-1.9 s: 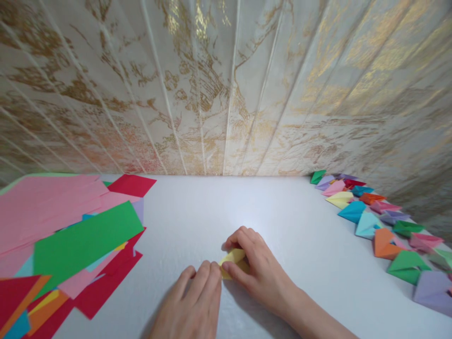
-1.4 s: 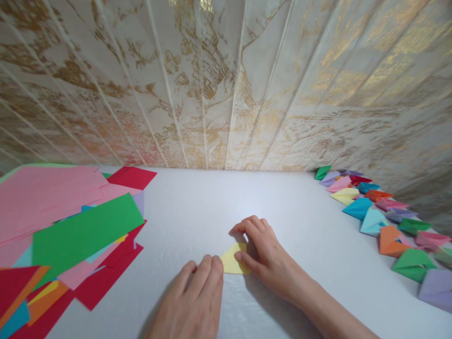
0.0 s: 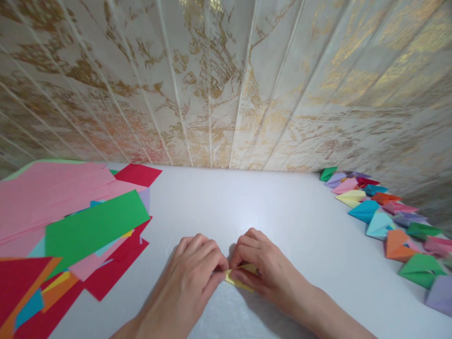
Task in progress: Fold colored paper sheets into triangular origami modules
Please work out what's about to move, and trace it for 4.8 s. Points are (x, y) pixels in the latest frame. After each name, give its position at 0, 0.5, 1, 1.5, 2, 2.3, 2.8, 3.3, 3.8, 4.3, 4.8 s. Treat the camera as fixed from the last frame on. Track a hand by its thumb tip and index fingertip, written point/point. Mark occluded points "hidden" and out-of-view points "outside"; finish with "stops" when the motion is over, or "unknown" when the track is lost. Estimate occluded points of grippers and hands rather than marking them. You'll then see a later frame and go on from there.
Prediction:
pale yellow folded paper: (239, 278) (239, 282) (236, 280) (240, 281) (234, 278) (245, 280) (237, 283) (244, 276) (217, 255) (273, 338) outside
left hand: (220, 267)/(224, 278) (218, 263)/(222, 283) (219, 273)/(223, 283) (182, 302)/(215, 280) (211, 300)/(227, 273) (205, 291)/(227, 270) (218, 279)/(229, 280) (226, 272)/(220, 279) (203, 268)/(198, 281) (235, 324)/(237, 306) outside
right hand: (232, 270)/(235, 276) (238, 270)/(235, 283) (243, 291)/(235, 292) (252, 303)/(235, 278) (242, 303)/(231, 277) (271, 290)/(252, 275) (231, 287)/(231, 274) (233, 274)/(233, 274) (303, 243)/(297, 258) (267, 333)/outside outside

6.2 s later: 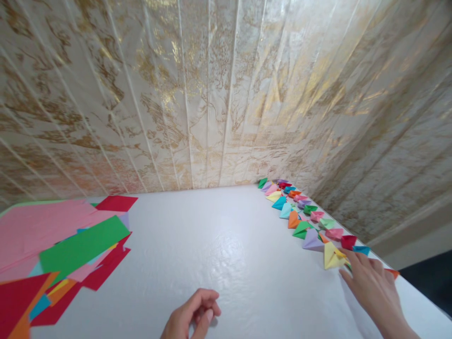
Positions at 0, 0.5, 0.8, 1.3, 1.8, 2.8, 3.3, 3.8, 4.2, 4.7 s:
green paper sheet: (85, 248) (85, 248) (85, 248) (90, 243) (92, 245) (204, 261) (194, 266) stops
right hand: (345, 263)/(340, 251) (337, 257)/(339, 248) (370, 257)/(365, 243) (213, 270)/(196, 264) (216, 270)/(200, 263) (212, 258)/(215, 264) (205, 250)/(204, 253) (203, 251)/(204, 253) (200, 251)/(201, 252) (201, 251)/(201, 248)

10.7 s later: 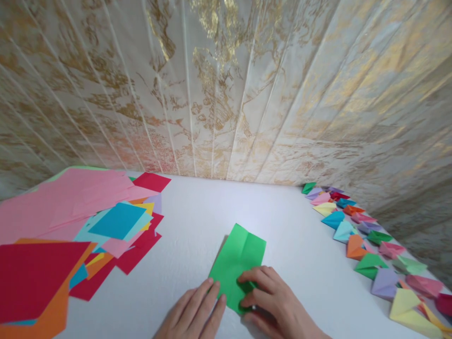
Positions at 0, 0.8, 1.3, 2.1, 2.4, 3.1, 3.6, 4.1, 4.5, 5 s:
green paper sheet: (237, 266) (234, 262) (234, 263) (234, 264) (234, 263) (226, 266) (227, 263) stops
left hand: (211, 322)/(222, 301) (235, 333)/(235, 301) (230, 318)/(237, 302) (229, 308)/(230, 307) outside/(232, 309) (213, 294)/(223, 300) (223, 281)/(223, 283) (224, 281)/(224, 281) stops
right hand: (246, 312)/(242, 311) (238, 278)/(244, 282) (239, 278)/(244, 280) (248, 292)/(241, 280) (270, 273)/(254, 267) (246, 286)/(238, 283) (241, 307)/(234, 289) (246, 309)/(228, 302) (244, 314)/(228, 299) (242, 315)/(225, 300)

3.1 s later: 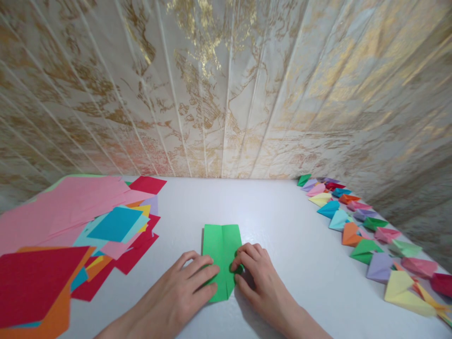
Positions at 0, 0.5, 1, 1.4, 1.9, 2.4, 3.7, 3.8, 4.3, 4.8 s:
left hand: (208, 286)/(219, 292) (220, 275)/(220, 276) (221, 274)/(220, 274) (222, 274)/(221, 275) (222, 275)/(220, 273) (202, 260)/(208, 263) (219, 327)/(225, 302) (219, 327)/(228, 298) outside/(230, 299) outside/(229, 300)
right hand: (242, 277)/(233, 275) (237, 297)/(230, 280) (242, 298)/(224, 293) (240, 304)/(223, 290) (239, 305)/(221, 291) (239, 305)/(221, 292) (232, 269)/(235, 269) stops

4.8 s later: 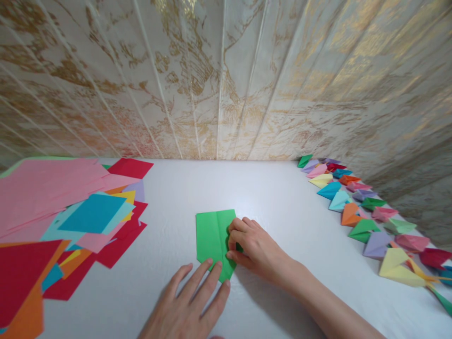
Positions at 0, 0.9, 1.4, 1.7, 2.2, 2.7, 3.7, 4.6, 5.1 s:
green paper sheet: (218, 244) (219, 242) (219, 245) (219, 243) (219, 238) (218, 232) (218, 236) (220, 222) (218, 220)
left hand: (224, 328)/(227, 287) (220, 317)/(228, 284) (206, 276)/(212, 270) (214, 268)/(216, 267) (211, 267)/(212, 265) (200, 249)/(198, 258) (193, 257)/(201, 250) (222, 248)/(226, 251) (217, 240)/(217, 249)
right hand: (228, 254)/(230, 253) (255, 243)/(239, 237) (243, 269)/(221, 263) (238, 278)/(223, 260) (236, 256)/(228, 260) (230, 247)/(236, 251) (260, 244)/(239, 228) (259, 248)/(243, 237) (232, 237)/(234, 242)

